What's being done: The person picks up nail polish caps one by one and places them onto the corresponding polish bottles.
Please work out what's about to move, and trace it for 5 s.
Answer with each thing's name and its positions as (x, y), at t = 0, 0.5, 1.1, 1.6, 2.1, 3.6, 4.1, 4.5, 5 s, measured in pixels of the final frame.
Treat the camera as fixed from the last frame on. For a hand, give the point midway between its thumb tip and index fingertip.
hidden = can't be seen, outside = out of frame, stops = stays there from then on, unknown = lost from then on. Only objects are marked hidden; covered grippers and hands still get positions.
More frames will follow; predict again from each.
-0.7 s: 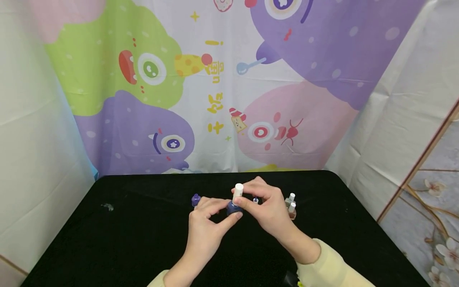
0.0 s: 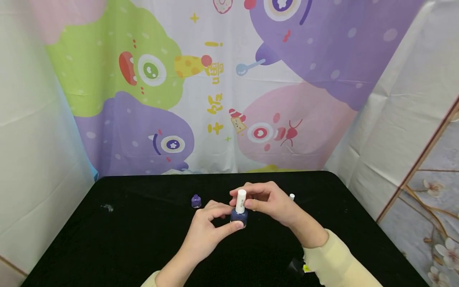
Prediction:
dark blue nail polish bottle with white cap: (240, 211) (240, 212) (237, 207) (236, 206) (242, 203) (276, 198) (273, 201) stops
left hand: (239, 214) (240, 214) (238, 210) (236, 207) (232, 201) (197, 187) (195, 192) (196, 195) (195, 198)
right hand: (236, 195) (236, 202) (233, 197) (234, 193) (242, 190) (276, 188) (273, 191) stops

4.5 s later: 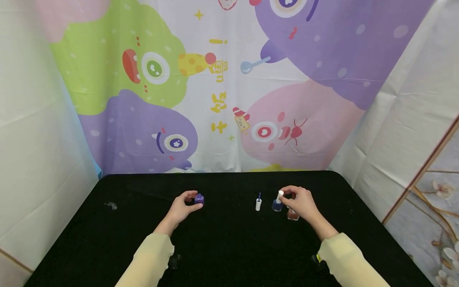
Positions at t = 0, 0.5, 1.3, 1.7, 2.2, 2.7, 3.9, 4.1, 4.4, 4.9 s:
purple nail polish bottle: (199, 200) (200, 200) (195, 194) (198, 195) (204, 202) (206, 207) (211, 210) stops
white cap with purple brush: (258, 204) (258, 204) (258, 204) (258, 204) (258, 204) (258, 204) (259, 201) (260, 199) (262, 196) (263, 187)
left hand: (199, 194) (199, 197) (195, 190) (198, 190) (203, 199) (206, 203) (210, 206) stops
right hand: (276, 193) (277, 194) (280, 188) (271, 193) (262, 203) (257, 203) (255, 199) (255, 197) (256, 195) (257, 187)

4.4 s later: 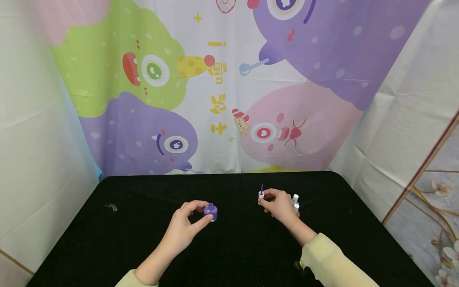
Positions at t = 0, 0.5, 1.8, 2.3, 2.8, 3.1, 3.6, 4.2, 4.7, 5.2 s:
purple nail polish bottle: (211, 212) (212, 210) (226, 208) (229, 208) (231, 208) (231, 209) (233, 211) (234, 213) stops
white cap with purple brush: (261, 196) (262, 188) (261, 168) (259, 165) (256, 173) (255, 176) (252, 180) (249, 184) (244, 192) (240, 199)
left hand: (211, 208) (212, 206) (225, 204) (228, 203) (231, 204) (231, 205) (232, 207) (234, 208) stops
right hand: (256, 195) (256, 188) (257, 170) (254, 166) (253, 171) (253, 172) (249, 175) (245, 178) (241, 184) (236, 192)

